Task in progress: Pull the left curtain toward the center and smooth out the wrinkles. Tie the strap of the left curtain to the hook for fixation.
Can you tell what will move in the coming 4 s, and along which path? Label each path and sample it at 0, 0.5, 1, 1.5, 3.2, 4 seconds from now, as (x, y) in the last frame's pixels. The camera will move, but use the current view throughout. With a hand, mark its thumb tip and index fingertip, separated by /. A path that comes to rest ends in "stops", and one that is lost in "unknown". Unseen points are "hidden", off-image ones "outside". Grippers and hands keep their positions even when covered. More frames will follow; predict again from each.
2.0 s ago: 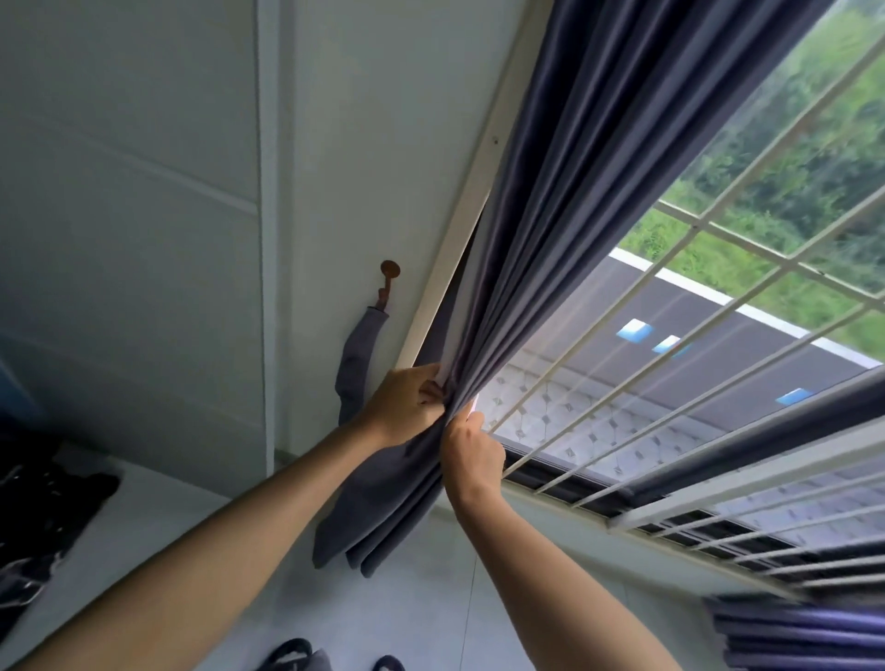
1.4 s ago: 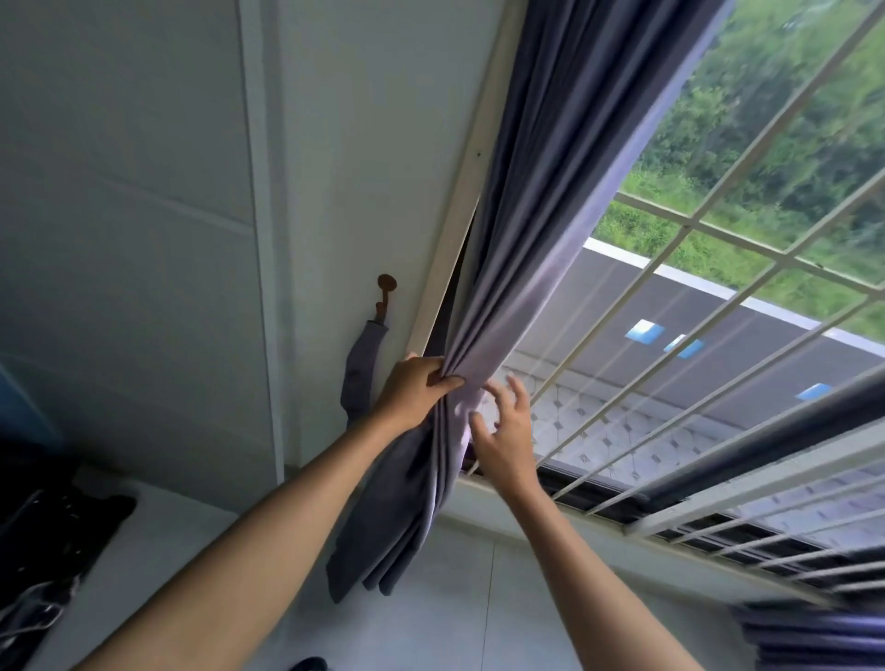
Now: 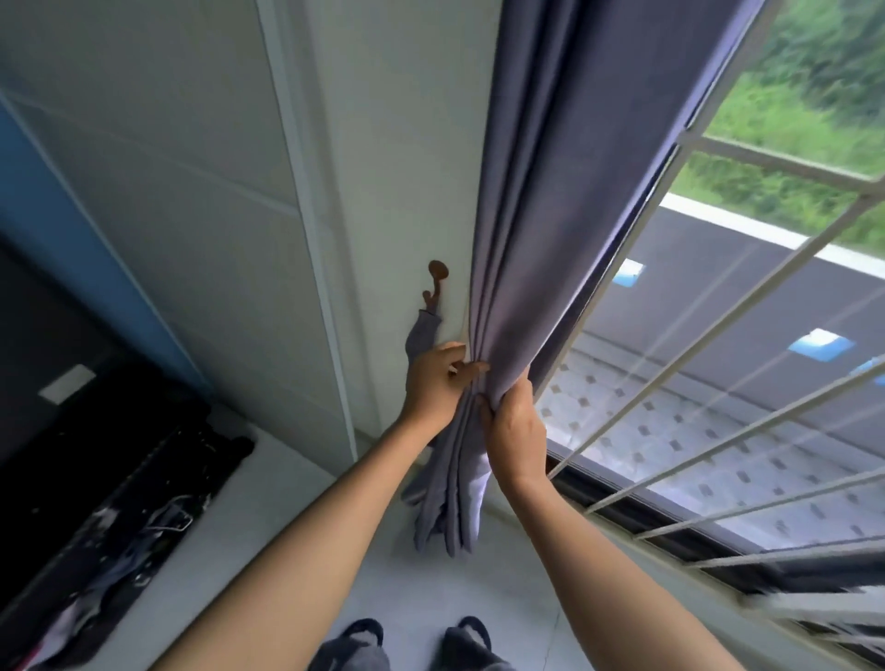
purple curtain: (542, 235) (538, 234) (584, 235) (601, 250) (543, 221) (565, 201)
purple fabric tieback strap: (420, 339) (420, 339) (420, 339) (419, 377) (450, 401) (450, 388)
left hand: (482, 360)/(469, 376) (488, 370)/(483, 386) (498, 383)/(493, 383) (431, 342)/(420, 326) (484, 454)/(484, 445) (477, 444)/(470, 440)
right hand: (490, 389)/(511, 369) (509, 404)/(516, 385) (513, 415)/(522, 401) (513, 414)/(522, 408) (467, 429)/(487, 395) (484, 425)/(490, 422)

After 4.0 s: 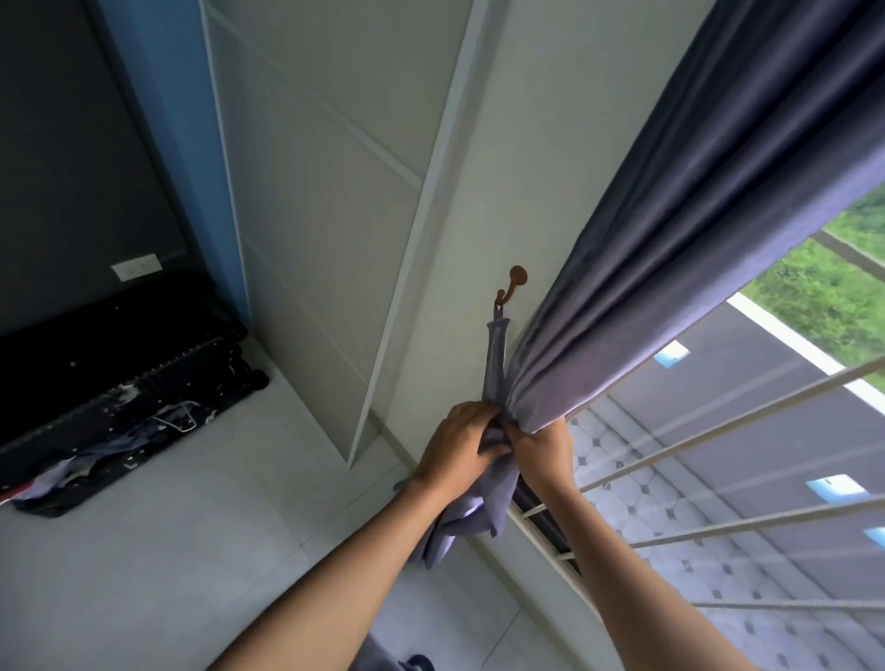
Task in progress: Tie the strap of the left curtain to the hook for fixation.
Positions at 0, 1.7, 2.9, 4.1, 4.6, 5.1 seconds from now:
purple curtain: (664, 249) (695, 270) (605, 277) (598, 260) (644, 247) (680, 241)
purple fabric tieback strap: (494, 380) (507, 369) (510, 338) (538, 436) (501, 349) (498, 359)
left hand: (504, 437)/(499, 431) (527, 426)/(522, 398) (524, 422)/(510, 419) (533, 422)/(500, 436) (517, 428)/(500, 433) (510, 443)/(496, 391)
right hand: (514, 424)/(520, 424) (553, 449)/(531, 444) (453, 475)/(484, 468) (555, 425)/(552, 429) (513, 430)/(536, 395) (508, 447)/(496, 427)

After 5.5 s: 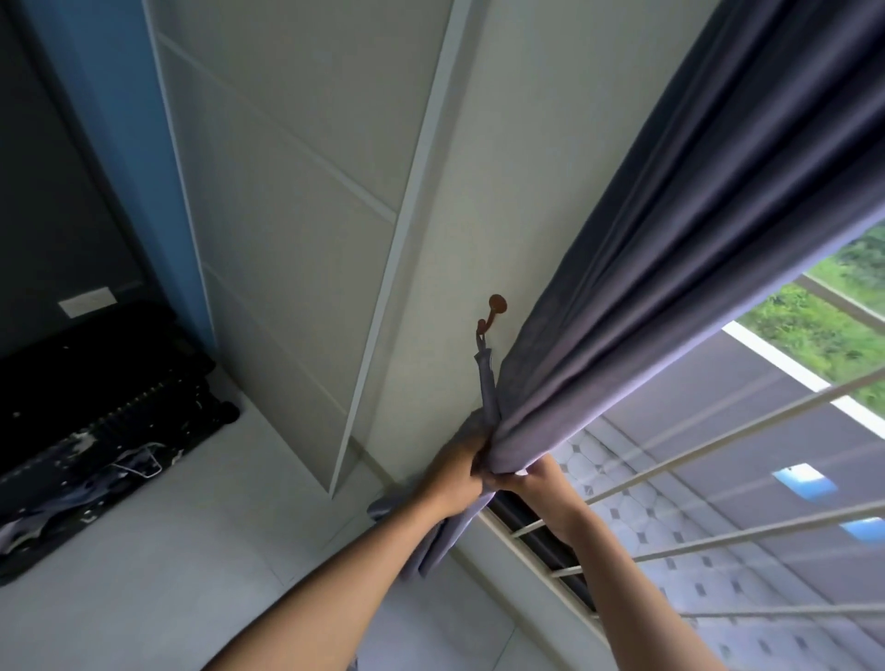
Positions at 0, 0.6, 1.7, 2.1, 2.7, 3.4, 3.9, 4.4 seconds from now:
purple curtain: (664, 270) (680, 269) (683, 289) (636, 310) (654, 315) (692, 287) (707, 293) (656, 300)
purple fabric tieback strap: (488, 394) (486, 377) (484, 385) (486, 388) (487, 377) (497, 411) (496, 415) (483, 401)
left hand: (518, 469)/(507, 432) (503, 435)/(511, 413) (508, 449)/(502, 442) (485, 446)/(496, 450) (503, 430)/(507, 426) (506, 434)/(508, 433) (509, 441)/(510, 436) (487, 432)/(501, 436)
right hand: (487, 482)/(481, 457) (502, 477)/(500, 443) (510, 465)/(515, 435) (505, 446)/(515, 451) (511, 448)/(522, 448) (498, 455)/(503, 432) (504, 461)/(510, 430) (497, 473)/(510, 460)

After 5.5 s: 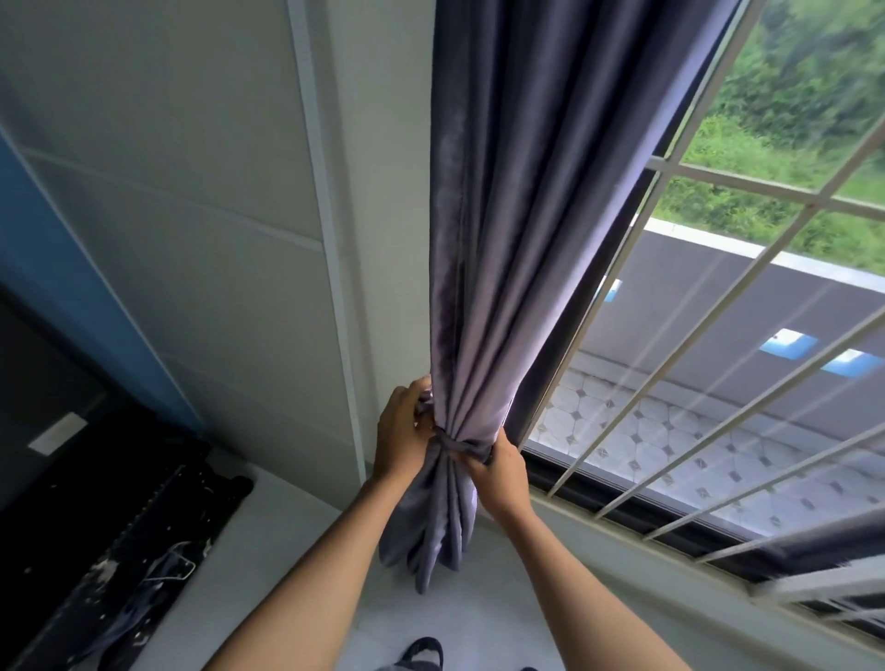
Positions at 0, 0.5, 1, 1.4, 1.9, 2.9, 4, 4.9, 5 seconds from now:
purple curtain: (514, 249) (543, 249) (549, 243) (560, 249) (577, 257) (581, 264) (576, 252) stops
purple fabric tieback strap: (463, 445) (436, 394) (438, 391) (452, 420) (468, 436) (465, 386) (465, 376) (459, 393) (459, 395)
left hand: (432, 408)/(437, 390) (423, 411)/(417, 395) (392, 423)/(412, 409) (416, 484)/(442, 449) (469, 556)/(481, 492) (539, 475)/(504, 427) (513, 430)/(502, 433) (497, 451)/(482, 435) (476, 454)/(477, 433)
right hand: (460, 448)/(470, 433) (487, 444)/(491, 435) (492, 435)/(494, 432) (490, 443)/(498, 440) (482, 457)/(487, 444) (533, 470)/(536, 474) (530, 417)/(535, 410) (480, 438)/(494, 427) (485, 438)/(498, 432)

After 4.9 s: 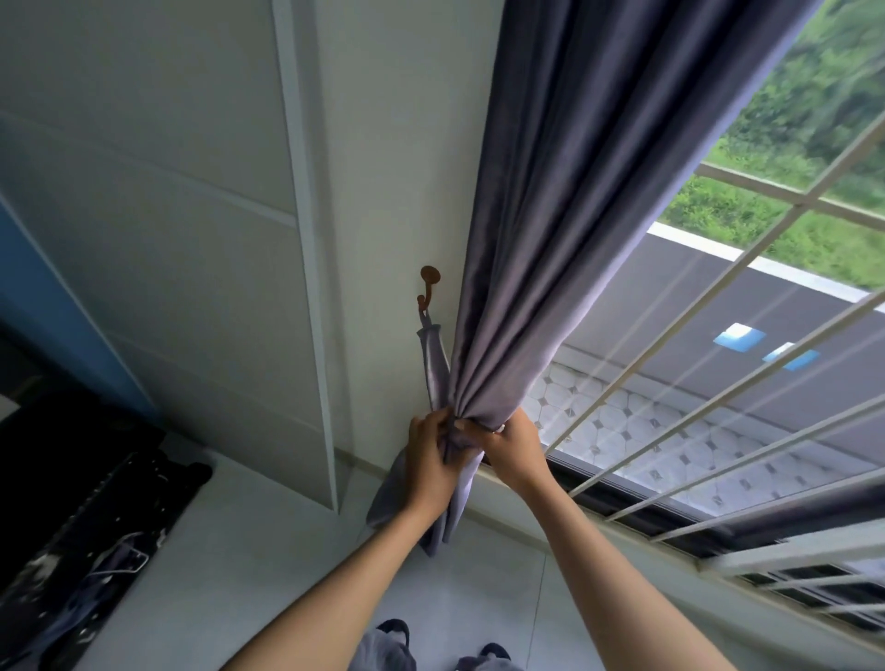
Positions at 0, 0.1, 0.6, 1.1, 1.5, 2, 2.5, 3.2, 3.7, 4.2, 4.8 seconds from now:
purple curtain: (553, 242) (558, 244) (592, 222) (603, 208) (596, 202) (599, 195) (577, 199) (570, 201) (553, 209) (562, 212) (569, 219)
purple fabric tieback strap: (438, 380) (438, 382) (461, 432) (447, 415) (441, 412) (433, 399) (433, 404) (425, 397) (414, 390) (420, 389) (442, 396)
left hand: (475, 440)/(460, 424) (454, 442)/(455, 421) (468, 383)/(455, 402) (451, 371)/(442, 371) (432, 361)/(435, 349) (424, 313)/(431, 322) (414, 300)/(413, 312) (416, 299)/(416, 296) (424, 301)/(422, 300) (420, 303)/(414, 308) (424, 429)/(422, 434)
right hand: (459, 426)/(473, 416) (464, 426)/(477, 420) (466, 422)/(473, 410) (466, 417)/(470, 399) (462, 418)/(463, 401) (458, 404)/(460, 394) (455, 399)/(462, 392) (456, 401)/(459, 397) (428, 415)/(460, 401) (444, 403)/(459, 411) (451, 457)/(462, 439)

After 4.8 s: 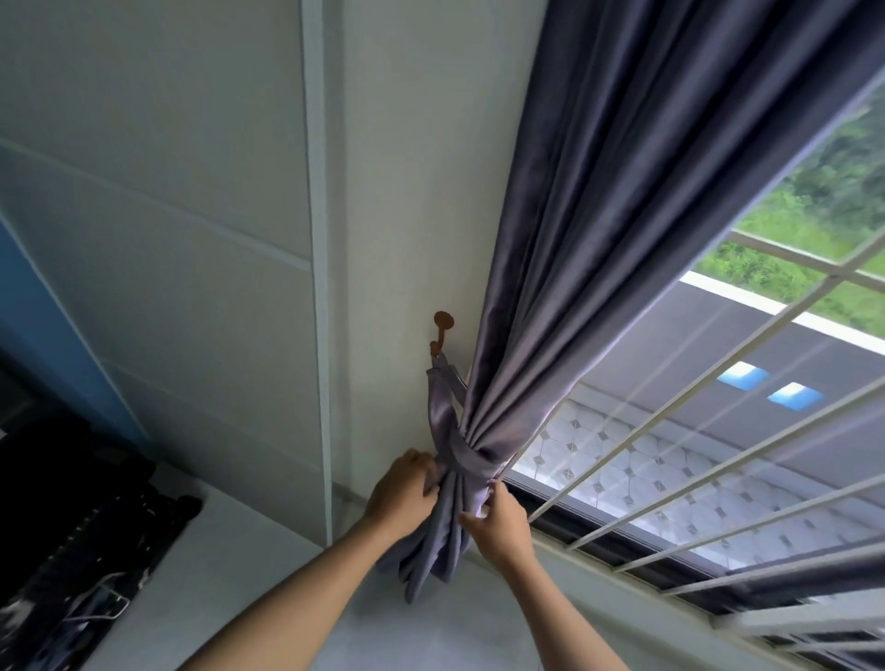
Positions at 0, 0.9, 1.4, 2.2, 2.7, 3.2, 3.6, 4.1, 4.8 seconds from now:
purple curtain: (588, 270) (539, 284) (561, 292) (558, 299) (571, 301) (552, 296) (561, 291) (576, 280) (587, 280)
purple fabric tieback strap: (454, 445) (471, 458) (478, 462) (470, 452) (475, 453) (469, 452) (470, 453) (465, 456) (476, 459)
left hand: (435, 481)/(433, 487) (462, 469)/(457, 475) (475, 477)/(468, 485) (457, 462)/(453, 472) (454, 446)/(456, 455) (447, 439)/(429, 434) (453, 436)/(458, 442) (451, 457)/(440, 460) (458, 424)/(460, 433)
right hand: (463, 514)/(475, 493) (497, 505)/(496, 513) (506, 521)/(504, 518) (500, 481)/(499, 490) (505, 479)/(502, 477) (506, 484)/(502, 488) (492, 456)/(488, 467) (492, 460)/(497, 476) (499, 483)/(490, 498)

